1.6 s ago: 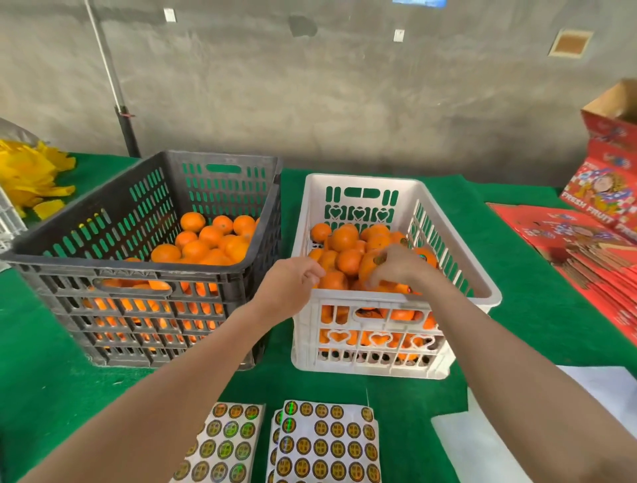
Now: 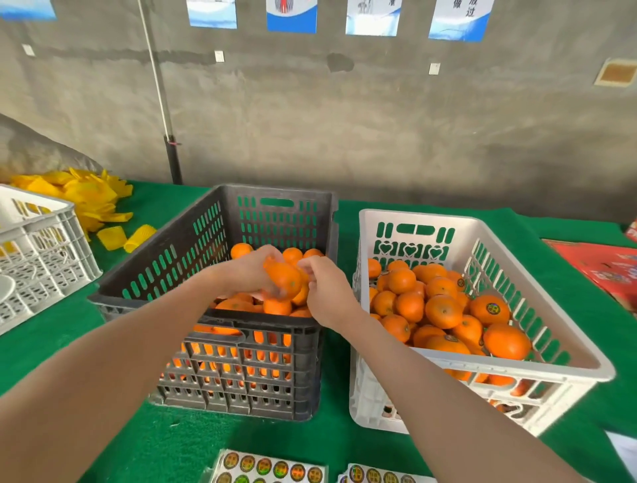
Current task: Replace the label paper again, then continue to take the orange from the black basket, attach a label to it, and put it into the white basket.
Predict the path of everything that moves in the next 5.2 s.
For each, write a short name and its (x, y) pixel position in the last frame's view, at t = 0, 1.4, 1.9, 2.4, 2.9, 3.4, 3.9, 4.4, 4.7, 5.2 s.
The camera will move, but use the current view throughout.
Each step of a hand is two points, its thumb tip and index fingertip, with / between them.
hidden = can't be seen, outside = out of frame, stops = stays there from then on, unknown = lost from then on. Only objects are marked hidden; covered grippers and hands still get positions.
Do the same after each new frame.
top label sheet: (388, 475) outside outside outside outside outside outside outside outside outside
orange: (283, 279) (360, 461) (356, 443) (361, 452) (354, 449) (375, 437) (374, 434) (437, 288) (394, 310) hidden
round holographic sticker: hidden hidden hidden hidden (404, 453) (392, 448) (386, 452) (453, 292) hidden hidden
left hand: (287, 295)/(291, 266) (371, 460)/(358, 452) (368, 449)/(363, 429) (373, 454)/(378, 445) (369, 468)/(346, 416) (388, 431)/(384, 407) (378, 432)/(378, 401) (381, 305)/(391, 305) (377, 314)/(381, 314) (356, 341)/(375, 337)
right hand: (303, 278)/(297, 267) (385, 451)/(384, 466) (382, 462)/(381, 447) outside (408, 454)/(408, 464) (389, 437)/(401, 450) (380, 448)/(405, 395) (411, 302)/(435, 260) (394, 342)/(391, 308) (381, 464)/(382, 445)

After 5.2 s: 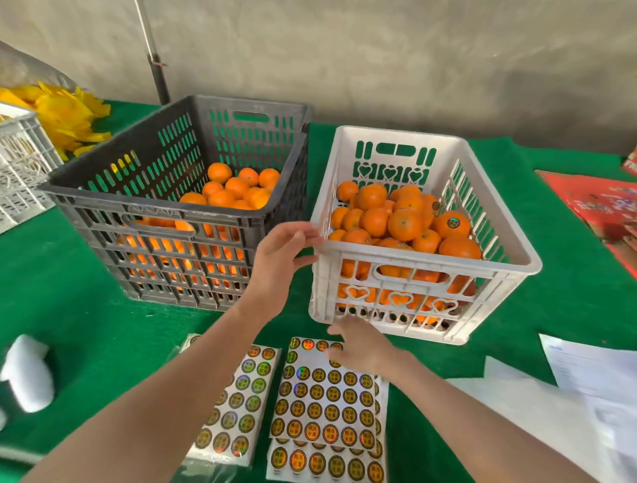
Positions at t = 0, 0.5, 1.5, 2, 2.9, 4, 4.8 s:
top label sheet: (325, 392) (341, 391) (327, 408) (290, 336) stops
orange: hidden hidden hidden hidden (203, 182) (298, 156) (305, 180)
round holographic sticker: hidden hidden (323, 356) (230, 131) (236, 135) (351, 103) (317, 176)
left hand: (299, 235)/(315, 230) (297, 346)/(288, 322) (308, 356)/(311, 354) (204, 235)/(207, 224) (200, 206)/(218, 168) (293, 139)/(318, 158) (302, 150)/(322, 163)
right hand: (324, 345)/(330, 334) (331, 340)/(326, 331) (325, 355)/(327, 360) (237, 150)/(234, 127) (245, 157)/(237, 132) (291, 166)/(351, 106) (317, 165)/(322, 172)

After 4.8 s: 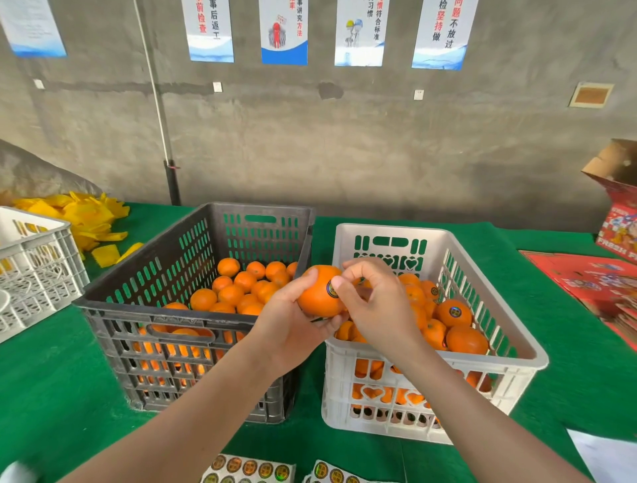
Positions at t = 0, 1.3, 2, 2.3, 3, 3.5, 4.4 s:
top label sheet: (343, 474) (343, 474) outside outside outside (371, 474) (371, 474)
orange: (321, 291) (436, 323) hidden hidden hidden hidden hidden
round holographic sticker: hidden hidden hidden outside outside (308, 392) (243, 247)
left hand: (320, 269)/(334, 273) (379, 317)/(379, 318) (335, 473)/(314, 436) (335, 481)/(338, 474) (341, 479)/(352, 477) (320, 466)/(310, 426) (195, 329)/(192, 322)
right hand: (333, 279)/(337, 286) (426, 327)/(432, 301) (357, 468)/(357, 467) (356, 458)/(356, 446) outside (336, 385)/(332, 375) (243, 284)/(241, 239)

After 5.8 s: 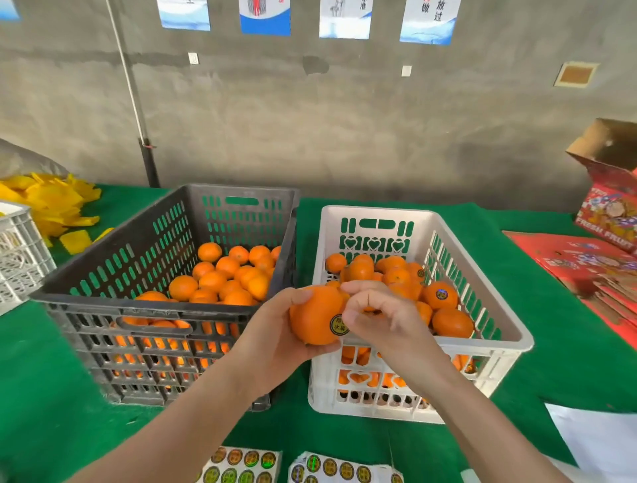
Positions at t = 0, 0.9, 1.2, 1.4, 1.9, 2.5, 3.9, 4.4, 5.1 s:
top label sheet: (346, 470) (346, 470) (346, 470) (346, 470) (346, 470) outside (341, 451) stops
orange: (318, 315) (333, 320) (373, 266) (351, 299) (338, 300) stops
round holographic sticker: (339, 325) (341, 322) (382, 257) hidden hidden hidden hidden hidden hidden
round holographic sticker: hidden hidden hidden hidden hidden hidden (254, 240) (230, 237) (242, 243)
left hand: (315, 296)/(330, 288) (321, 291)/(345, 300) (329, 286)/(344, 288) (333, 297)/(343, 285) (328, 298)/(335, 284) (324, 463)/(313, 446) (211, 339)/(221, 326) (212, 304)/(222, 288) (216, 247)/(222, 248)
right hand: (337, 315)/(340, 326) (312, 353)/(331, 290) (357, 272)/(379, 251) (342, 305)/(359, 274) (335, 374)/(339, 382) (347, 436)/(349, 435) (260, 268)/(257, 240) (242, 269)/(227, 228) (244, 242)/(243, 242)

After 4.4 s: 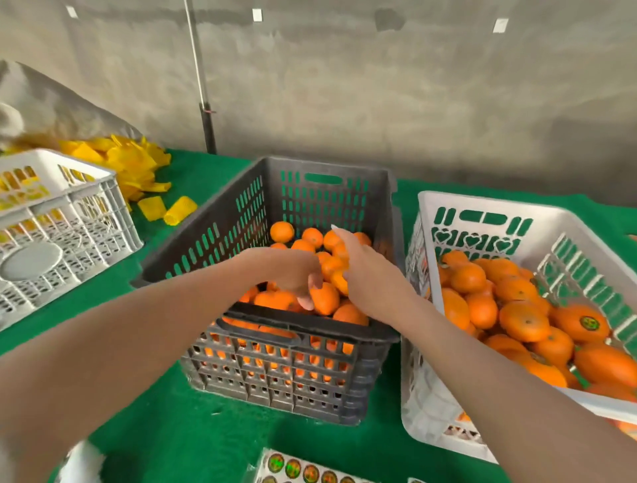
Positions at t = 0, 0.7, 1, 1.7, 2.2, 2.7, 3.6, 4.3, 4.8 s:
orange: hidden (310, 244) (337, 247) (415, 277) (550, 315) (569, 349) stops
round holographic sticker: (335, 229) (358, 242) (360, 254) (450, 287) (574, 307) hidden hidden hidden hidden
left hand: (308, 305)/(314, 284) (318, 239)/(320, 240) (343, 230)/(349, 239) (439, 263)/(437, 268) (488, 326)/(506, 337) (480, 363)/(505, 360) outside outside outside
right hand: (346, 269)/(333, 218) (361, 240)/(359, 241) (362, 246)/(361, 256) (460, 279)/(493, 216) (549, 331)/(564, 294) (489, 479)/(488, 470) outside outside outside

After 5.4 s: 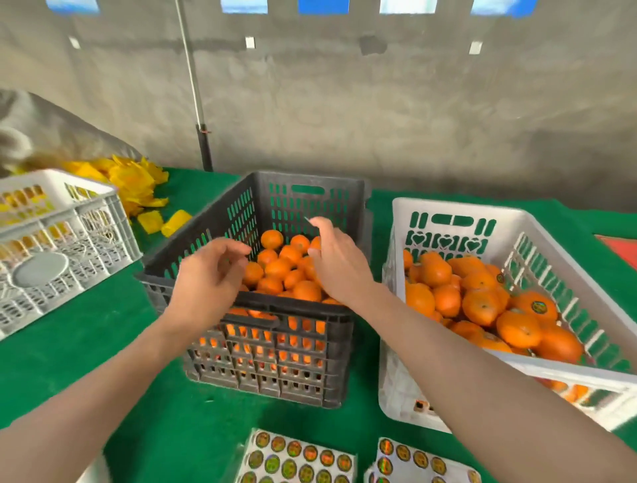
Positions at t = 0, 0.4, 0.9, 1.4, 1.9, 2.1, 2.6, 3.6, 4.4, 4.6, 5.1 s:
top label sheet: (423, 465) (423, 465) (423, 465) (423, 465) (423, 465) (423, 465) (423, 465) (423, 465) (423, 465) outside outside
orange: hidden hidden hidden (302, 229) (372, 269) (384, 276) (416, 284) (469, 253) (500, 279) stops
round holographic sticker: (310, 220) (312, 219) (317, 218) (324, 216) (434, 270) (477, 286) (509, 302) (496, 245) hidden hidden hidden

